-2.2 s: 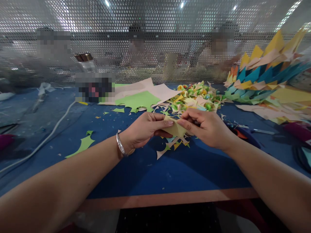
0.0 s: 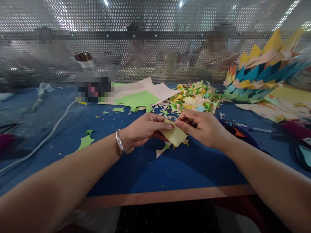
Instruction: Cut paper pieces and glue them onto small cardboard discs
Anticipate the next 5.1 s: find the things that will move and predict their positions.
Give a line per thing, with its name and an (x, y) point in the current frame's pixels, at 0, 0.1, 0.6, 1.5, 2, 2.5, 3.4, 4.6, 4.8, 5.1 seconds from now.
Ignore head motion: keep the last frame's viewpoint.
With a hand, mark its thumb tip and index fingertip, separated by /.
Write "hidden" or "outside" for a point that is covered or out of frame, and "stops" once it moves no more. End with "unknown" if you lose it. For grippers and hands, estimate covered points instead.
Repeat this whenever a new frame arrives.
pale yellow paper piece: (175, 134) (175, 134) (171, 136) (145, 133) stops
thin yellow paper strip: hidden hidden hidden (171, 127) (161, 106) (167, 109) (168, 111) (170, 121) stops
left hand: (177, 130)/(176, 130) (177, 130)/(175, 130) (173, 128)/(169, 130) (169, 126)/(171, 125) (158, 109)/(155, 108) (166, 113)/(163, 111) (171, 114)/(167, 113) (172, 127)/(173, 111) (174, 127)/(171, 111) (177, 129)/(171, 110)
right hand: (174, 124)/(180, 129) (174, 124)/(181, 129) (175, 123)/(181, 128) (168, 133)/(175, 133) (179, 124)/(187, 124) (173, 123)/(167, 118) (170, 126)/(165, 127) (168, 125)/(174, 121) (170, 123)/(176, 117) (170, 123)/(176, 115)

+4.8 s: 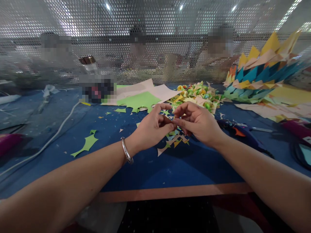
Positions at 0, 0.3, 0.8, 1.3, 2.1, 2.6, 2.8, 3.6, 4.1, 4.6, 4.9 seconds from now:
thin yellow paper strip: (172, 120) (172, 120) (173, 119) (167, 117) (164, 113) (162, 110) (162, 113) (164, 121) (165, 129) (161, 124) (157, 115)
thin blue stick: hidden hidden hidden hidden hidden hidden hidden (170, 121) (172, 123) (174, 120) (181, 106)
left hand: (175, 126)/(172, 111) (177, 128)/(171, 110) (177, 128)/(173, 112) (166, 114)/(160, 107) (165, 111)/(160, 107) (164, 111)/(158, 107) (165, 116)/(161, 111) (168, 115)/(166, 123) (171, 126)/(166, 131) (166, 118)/(160, 127) (161, 110)/(156, 118)
right hand: (170, 122)/(176, 116) (171, 122)/(177, 114) (171, 121)/(177, 115) (180, 123)/(182, 123) (173, 126)/(175, 127) (178, 120)/(182, 121) (181, 120)/(184, 121) (179, 123)/(179, 125) (179, 124)/(179, 128) (179, 121)/(181, 124) (184, 109)/(189, 115)

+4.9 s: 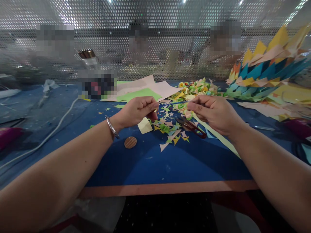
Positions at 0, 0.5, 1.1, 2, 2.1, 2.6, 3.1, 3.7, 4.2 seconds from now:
thin yellow paper strip: (157, 111) (161, 112) (168, 119) (167, 120) (169, 119) (168, 115) (162, 109) (162, 111) (161, 112)
thin blue stick: (182, 102) (182, 99) (183, 109) (186, 109) (186, 110) (186, 110) (189, 104) (190, 107) (191, 109)
left hand: (161, 106)/(156, 114) (163, 106)/(161, 115) (171, 114)/(167, 118) (169, 119)/(167, 118) (169, 119)/(167, 117) (169, 118)/(167, 113) (160, 110)/(159, 108) (161, 113)/(159, 106) (161, 116)/(161, 108)
right hand: (185, 105)/(190, 112) (185, 103)/(186, 108) (184, 104)/(187, 112) (182, 110)/(187, 115) (182, 111)/(186, 115) (182, 111)/(184, 115) (190, 103)/(192, 108) (188, 107)/(191, 114) (185, 109)/(189, 116)

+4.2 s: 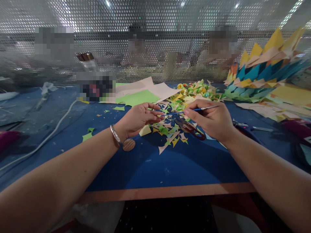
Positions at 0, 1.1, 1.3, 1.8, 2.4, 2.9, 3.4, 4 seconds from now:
thin yellow paper strip: (159, 114) (155, 108) (156, 108) (156, 107) (151, 105) (162, 109) (172, 117) (172, 114)
left hand: (159, 118)/(159, 110) (161, 113)/(153, 104) (163, 113)/(153, 103) (161, 110)/(154, 102) (153, 106)/(147, 102) (164, 113)/(158, 104) (170, 120)/(168, 109) (170, 115)/(166, 106)
right hand: (183, 111)/(188, 118) (185, 110)/(187, 117) (185, 110)/(186, 116) (185, 111)/(185, 117) (187, 111)/(187, 118) (179, 125)/(177, 126) (172, 119)/(175, 122) (176, 117)/(176, 120)

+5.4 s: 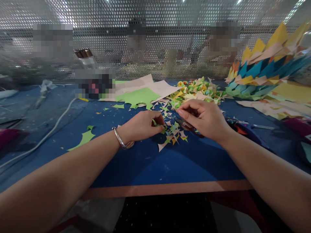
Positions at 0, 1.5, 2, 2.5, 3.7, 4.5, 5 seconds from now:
small green folded paper flower: (160, 126) (170, 115) (171, 115) (172, 117) (175, 119) (172, 124) (170, 132)
left hand: (163, 129)/(164, 129) (169, 112)/(168, 109) (171, 117)/(170, 104) (171, 117)/(170, 101) (172, 119)/(171, 104) (170, 122)/(168, 117) (170, 124)/(170, 120)
right hand: (179, 113)/(179, 117) (172, 121)/(176, 123) (171, 122)/(175, 123) (174, 120)/(175, 122) (175, 120)/(176, 122) (175, 124)/(174, 125) (174, 133)/(170, 130)

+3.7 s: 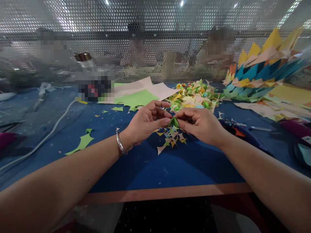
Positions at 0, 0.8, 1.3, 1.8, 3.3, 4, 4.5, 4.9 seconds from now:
small green folded paper flower: (173, 122) (171, 127) (169, 135) (172, 124) stops
left hand: (171, 122)/(170, 108) (168, 125)/(167, 120) (169, 127)/(168, 124) (171, 123)/(165, 119) (172, 128)/(169, 120) (170, 128)/(172, 126) (169, 129)/(170, 126) (171, 129)/(169, 127)
right hand: (173, 124)/(174, 125) (174, 128)/(173, 128) (172, 136)/(168, 134) (174, 127)/(173, 125) stops

